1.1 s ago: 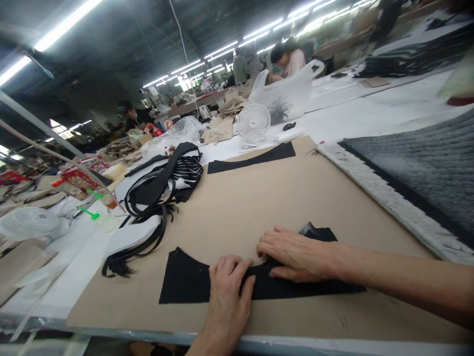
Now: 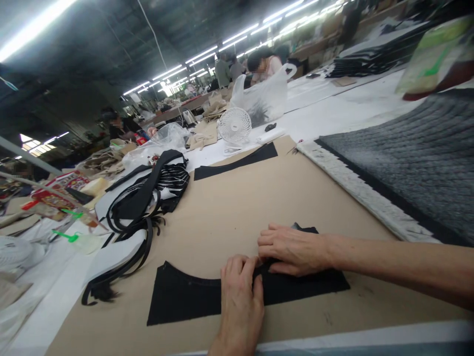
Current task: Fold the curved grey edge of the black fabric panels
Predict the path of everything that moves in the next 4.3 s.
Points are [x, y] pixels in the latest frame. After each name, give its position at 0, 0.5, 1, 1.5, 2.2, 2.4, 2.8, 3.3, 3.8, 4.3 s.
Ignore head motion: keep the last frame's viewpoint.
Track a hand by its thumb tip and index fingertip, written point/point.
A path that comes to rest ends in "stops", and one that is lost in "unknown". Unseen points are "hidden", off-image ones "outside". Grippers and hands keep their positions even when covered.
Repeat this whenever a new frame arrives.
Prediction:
black curved fabric panel: [250, 290] [252, 291] [253, 294] [256, 289] [256, 289] [255, 289] [256, 289] [257, 291] [259, 289] [262, 287]
left hand: [254, 278]/[264, 264] [263, 288]/[272, 263] [268, 270]/[279, 255] [276, 284]/[287, 259] [284, 271]/[291, 251] [284, 271]/[292, 250] [284, 274]/[293, 251] [287, 267]/[298, 250] [296, 262]/[304, 246] [296, 262]/[305, 241]
right hand: [274, 271]/[269, 264] [282, 263]/[286, 263] [291, 265]/[283, 254] [298, 257]/[302, 257] [303, 251]/[301, 248] [304, 250]/[303, 251] [308, 252]/[306, 253] [313, 249]/[299, 239] [315, 244]/[313, 244] [321, 239]/[322, 243]

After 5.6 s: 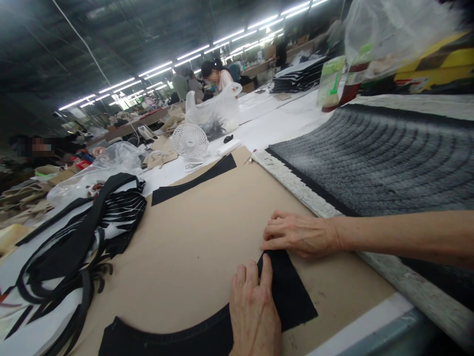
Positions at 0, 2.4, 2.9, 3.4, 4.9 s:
black curved fabric panel: [221, 334] outside [137, 295] [189, 218] [168, 163]
left hand: [256, 286]/[267, 255] outside/[98, 330] unknown

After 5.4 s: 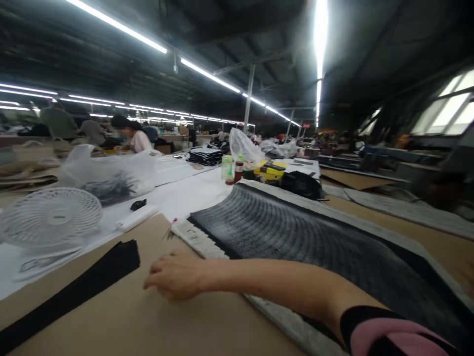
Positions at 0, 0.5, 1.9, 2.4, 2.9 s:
right hand: [162, 285]/[148, 287] outside unknown

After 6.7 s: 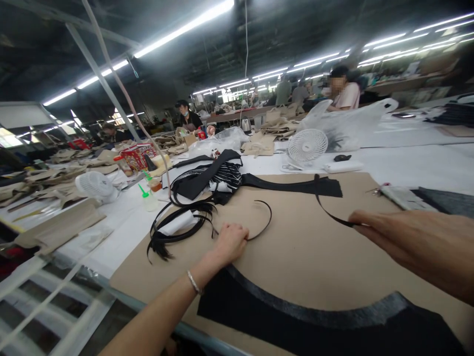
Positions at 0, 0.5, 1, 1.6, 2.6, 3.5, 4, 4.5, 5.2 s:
thin black strip: [341, 221] [328, 283] [292, 335] outside [307, 327] [307, 312] [306, 310] [305, 312] [312, 311]
thin black curled strip: [263, 230] [253, 222] stops
left hand: [244, 238]/[246, 240] [307, 273]/[315, 253] [249, 307]/[245, 317] outside/[315, 352] [289, 311]/[288, 323] [291, 301]/[289, 310] [290, 299]/[290, 310] [284, 298]/[287, 311] [283, 296]/[289, 305]
right hand: [365, 235]/[360, 232] [344, 283]/[357, 302] outside outside [329, 335]/[336, 352] [326, 315]/[330, 329] [325, 311]/[327, 325] [329, 312]/[333, 330] [352, 313]/[352, 328]

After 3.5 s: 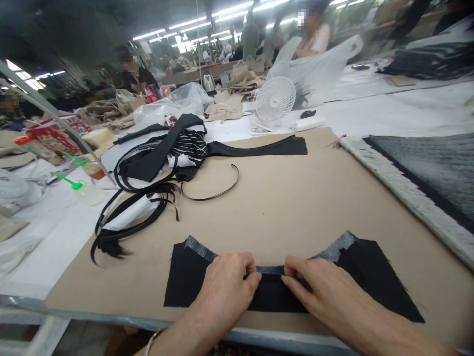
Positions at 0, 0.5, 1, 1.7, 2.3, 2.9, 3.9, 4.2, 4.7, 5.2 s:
thin black strip: [271, 279] [270, 277] [269, 280] [275, 282] [287, 292] [285, 296] [275, 281] [272, 275] stops
left hand: [255, 274]/[253, 284] [254, 271]/[254, 282] [247, 275]/[250, 286] [244, 277]/[251, 283] [254, 286]/[249, 292] [251, 287]/[240, 293] [259, 285]/[251, 291] [254, 278]/[251, 285] [256, 275]/[255, 280] [256, 273]/[254, 280]
right hand: [289, 274]/[292, 287] [288, 271]/[290, 284] [291, 271]/[295, 287] [313, 272]/[312, 287] [338, 290]/[342, 305] [340, 306]/[324, 302] [300, 284]/[304, 294] [296, 276]/[302, 290] [296, 273]/[302, 286] [293, 270]/[301, 285]

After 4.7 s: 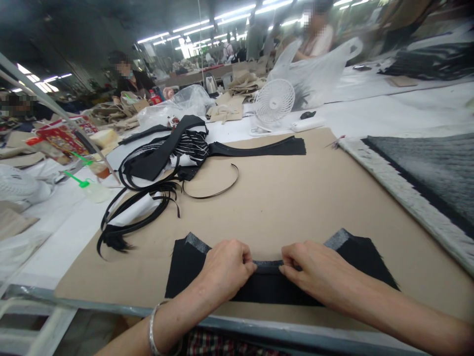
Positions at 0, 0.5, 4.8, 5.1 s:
thin black strip: [268, 267] [267, 267] [274, 268] [256, 272]
left hand: [252, 265]/[250, 271] [251, 264]/[249, 271] [270, 293]/[271, 277] [260, 304]/[270, 283]
right hand: [289, 265]/[295, 276] [287, 263]/[293, 276] [302, 285]/[276, 276] [283, 289]/[252, 278]

